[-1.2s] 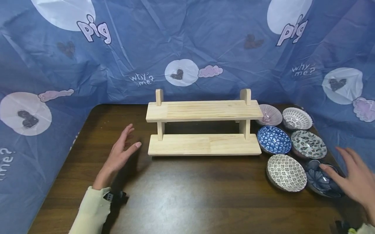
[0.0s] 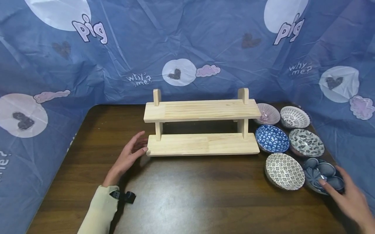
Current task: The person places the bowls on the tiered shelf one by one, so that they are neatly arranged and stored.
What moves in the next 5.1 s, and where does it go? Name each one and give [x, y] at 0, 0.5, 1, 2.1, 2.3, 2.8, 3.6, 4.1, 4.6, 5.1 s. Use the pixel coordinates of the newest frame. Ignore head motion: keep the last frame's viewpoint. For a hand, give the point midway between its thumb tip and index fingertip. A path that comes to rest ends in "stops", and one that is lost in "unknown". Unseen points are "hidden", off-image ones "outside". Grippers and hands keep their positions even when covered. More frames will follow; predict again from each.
dark blue flower-petal bowl: [323, 177] [323, 177] [324, 176] [324, 177] [325, 177] [329, 176] [324, 160] [316, 152] [300, 139] [282, 129]
right hand: [322, 168] [322, 170] [322, 171] [327, 175] [329, 175] [333, 174] [328, 159] [322, 149] [304, 136] [287, 126]

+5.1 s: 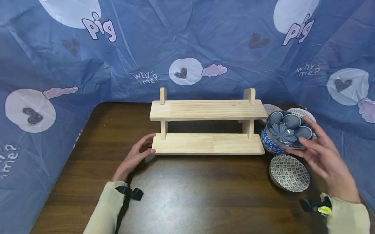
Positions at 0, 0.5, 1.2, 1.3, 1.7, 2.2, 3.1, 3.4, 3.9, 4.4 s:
dark blue flower-petal bowl: [289, 130] [274, 121] [252, 113] [249, 112] [236, 108] [221, 105] [197, 101] [191, 101] [183, 100] [180, 100]
right hand: [294, 127] [278, 118] [257, 109] [253, 107] [240, 103] [226, 100] [205, 97] [199, 97] [191, 96] [188, 96]

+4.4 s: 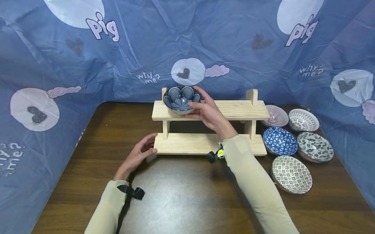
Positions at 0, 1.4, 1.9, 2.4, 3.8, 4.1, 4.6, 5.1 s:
right hand: [190, 96] [185, 94] [191, 94] [201, 96] [246, 111] [259, 118] [279, 129] [293, 138]

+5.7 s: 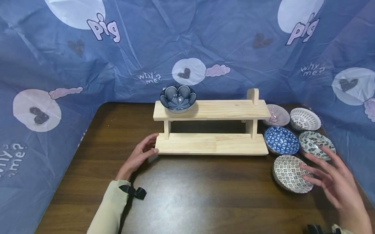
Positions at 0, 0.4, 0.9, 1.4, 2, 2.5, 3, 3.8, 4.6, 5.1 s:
white bowl with checkered diamond pattern: [293, 174] [293, 174] [293, 174] [293, 174] [293, 174] [293, 171] [292, 172] [290, 171] [294, 163] [287, 150]
right hand: [312, 152] [324, 161] [326, 170] [310, 174] [302, 172] [298, 170] [298, 169] [300, 173] [305, 165] [297, 151]

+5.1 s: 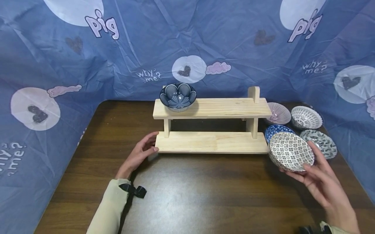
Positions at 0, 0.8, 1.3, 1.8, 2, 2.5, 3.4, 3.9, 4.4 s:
white bowl with checkered diamond pattern: [291, 153] [269, 128] [260, 117] [249, 109] [244, 107] [232, 102] [219, 98] [216, 97] [216, 97]
right hand: [298, 150] [278, 126] [267, 115] [256, 107] [251, 105] [240, 99] [228, 96] [226, 96] [225, 95]

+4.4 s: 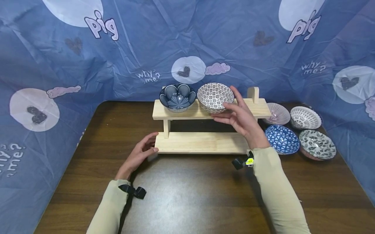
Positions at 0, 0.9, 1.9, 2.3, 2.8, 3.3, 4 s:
right hand: [224, 95] [231, 99] [248, 113] [259, 120] [275, 127] [293, 134] [323, 143]

